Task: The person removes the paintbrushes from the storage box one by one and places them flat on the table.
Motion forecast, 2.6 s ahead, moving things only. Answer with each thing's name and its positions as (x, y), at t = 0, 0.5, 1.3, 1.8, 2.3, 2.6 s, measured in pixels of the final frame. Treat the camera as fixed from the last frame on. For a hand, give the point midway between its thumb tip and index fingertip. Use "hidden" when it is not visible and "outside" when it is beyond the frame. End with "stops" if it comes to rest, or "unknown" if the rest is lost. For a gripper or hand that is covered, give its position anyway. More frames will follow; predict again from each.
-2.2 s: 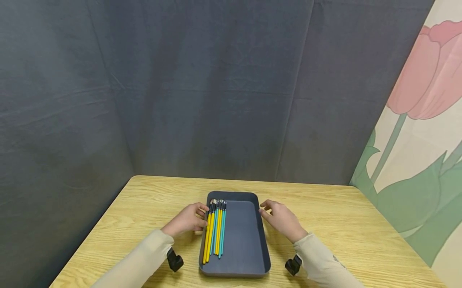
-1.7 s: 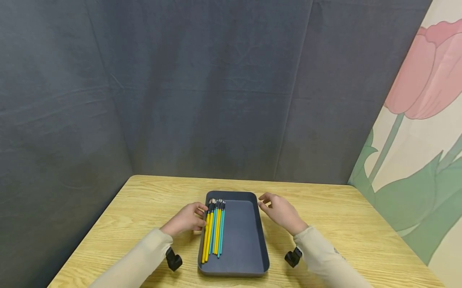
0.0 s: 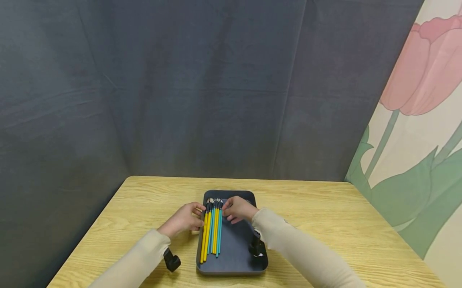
thin teal paintbrush: (221, 227) (221, 227) (222, 228) (226, 227) (229, 225) (233, 216)
right hand: (227, 213) (225, 216) (227, 218) (227, 218) (230, 213) (234, 203)

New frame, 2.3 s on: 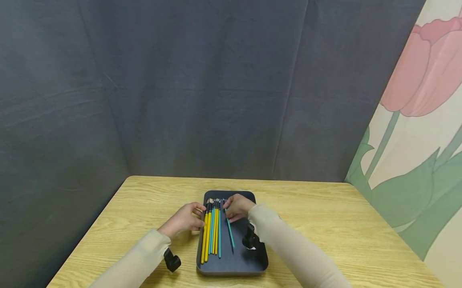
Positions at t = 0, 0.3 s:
thin teal paintbrush: (229, 226) (232, 217)
right hand: (230, 213) (234, 203)

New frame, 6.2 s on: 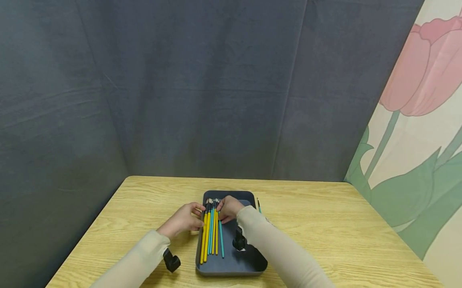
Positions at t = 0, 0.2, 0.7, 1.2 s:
teal paintbrush: (221, 230) (222, 230) (224, 224) (233, 212)
right hand: (223, 216) (223, 216) (225, 209) (234, 195)

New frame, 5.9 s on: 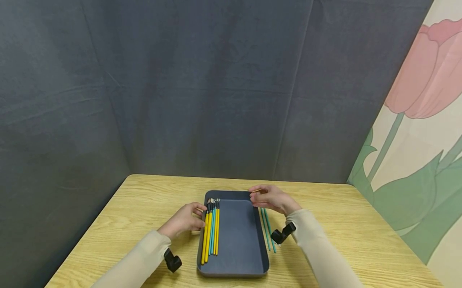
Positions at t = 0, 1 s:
right hand: (256, 195) (224, 213)

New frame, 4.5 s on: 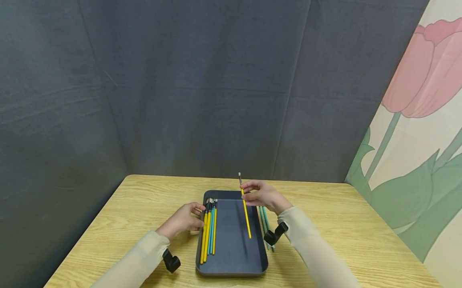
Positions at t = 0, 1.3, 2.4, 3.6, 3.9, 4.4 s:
yellow paintbrush: (245, 206) (273, 224) (272, 224) (272, 224) (272, 224) hidden
right hand: (247, 194) (273, 211) (271, 213) (270, 203) (258, 197) (233, 201)

